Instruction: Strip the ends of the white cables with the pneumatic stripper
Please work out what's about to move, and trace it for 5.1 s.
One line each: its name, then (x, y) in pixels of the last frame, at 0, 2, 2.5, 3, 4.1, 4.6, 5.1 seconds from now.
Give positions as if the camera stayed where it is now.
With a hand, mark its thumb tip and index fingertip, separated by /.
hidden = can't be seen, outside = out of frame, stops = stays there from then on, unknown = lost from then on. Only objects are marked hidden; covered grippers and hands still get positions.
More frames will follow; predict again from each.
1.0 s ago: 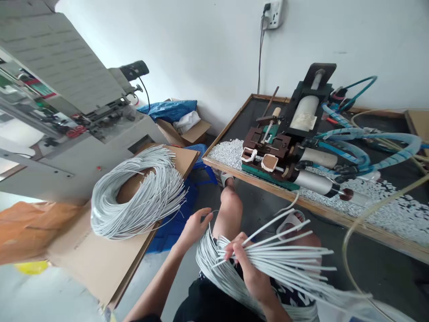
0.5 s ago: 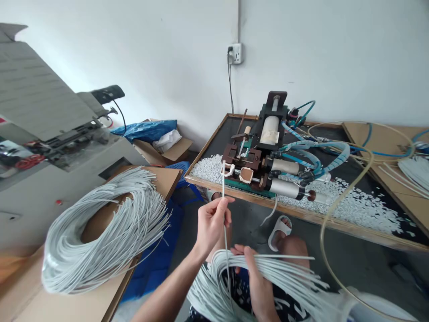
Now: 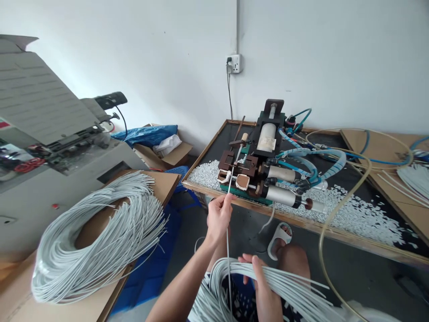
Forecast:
bundle of white cables: (255, 272) hidden hidden (252, 273) (259, 284) (250, 288) (245, 282)
white cable: hidden (260, 268) (226, 214) (226, 203) (226, 217) (196, 251) hidden
white cable: hidden hidden hidden hidden (282, 265) (258, 252) (245, 231)

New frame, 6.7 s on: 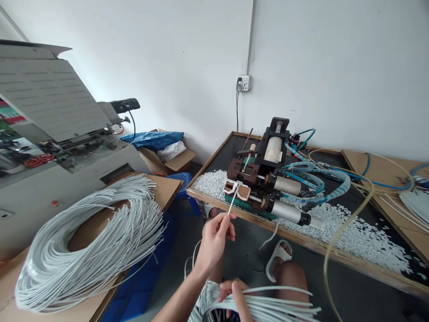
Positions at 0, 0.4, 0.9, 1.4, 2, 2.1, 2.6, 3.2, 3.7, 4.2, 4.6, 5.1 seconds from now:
bundle of white cables: (245, 306) (245, 295) (234, 293) (247, 289) (250, 287) (251, 288) (248, 289) (243, 285) (251, 309) (246, 300) (244, 302) (250, 302)
white cable: hidden (258, 256) (243, 259) (233, 221) (235, 215) (234, 215) (232, 213) (184, 240) hidden hidden hidden hidden
white cable: hidden hidden hidden hidden hidden hidden hidden hidden hidden (239, 229) (224, 230) (222, 223)
white cable: hidden hidden hidden hidden hidden hidden hidden hidden hidden (283, 270) (288, 280) (298, 290)
right hand: (235, 279)/(221, 285) (222, 275)/(216, 309) (212, 275)/(206, 306) (250, 265)/(237, 263) (252, 267)/(240, 264) (253, 267)/(241, 264) (252, 266)/(239, 266) (248, 271)/(249, 254) (241, 281)/(228, 280) (242, 277)/(228, 272) (247, 283)/(234, 274) (269, 285)/(252, 279)

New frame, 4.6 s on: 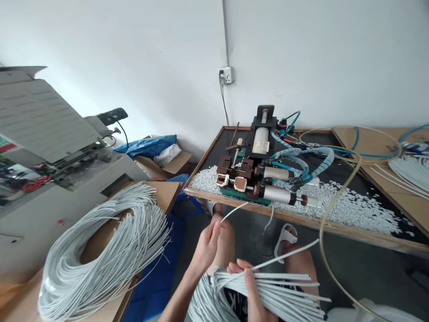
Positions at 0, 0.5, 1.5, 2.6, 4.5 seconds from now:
bundle of white cables: (245, 283) (250, 281) (255, 277) (248, 295) (241, 280)
white cable: (221, 222) (217, 216) (227, 205) (188, 237) hidden
white cable: (283, 257) (292, 264) (299, 266) (238, 235) (218, 210)
left hand: (223, 220)/(225, 229) (219, 208)/(227, 211) (231, 196)/(236, 207) (188, 245)/(185, 241) (221, 209)/(228, 212)
right hand: (246, 266)/(235, 260) (265, 264)/(251, 261) (268, 260)/(256, 256) (230, 274)/(212, 277) (235, 243)/(230, 230)

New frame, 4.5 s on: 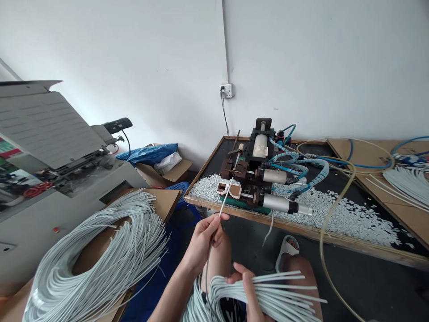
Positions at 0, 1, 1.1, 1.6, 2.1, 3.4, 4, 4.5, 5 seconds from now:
bundle of white cables: (241, 292) (245, 287) (246, 287) (249, 280) (248, 281) (243, 283) (252, 281) (261, 287) (260, 283)
white cable: hidden (236, 241) (227, 221) (225, 209) (223, 209) (204, 236) hidden hidden hidden
white cable: hidden hidden hidden hidden hidden (239, 256) (220, 237) (227, 215) (228, 213)
left hand: (222, 217)/(229, 220) (237, 243)/(238, 261) (234, 222)/(234, 237) (232, 196)/(235, 208) (231, 194)/(234, 206) (239, 259)/(246, 273) (222, 238)/(228, 245) (231, 210)/(235, 217) (232, 208)/(236, 217)

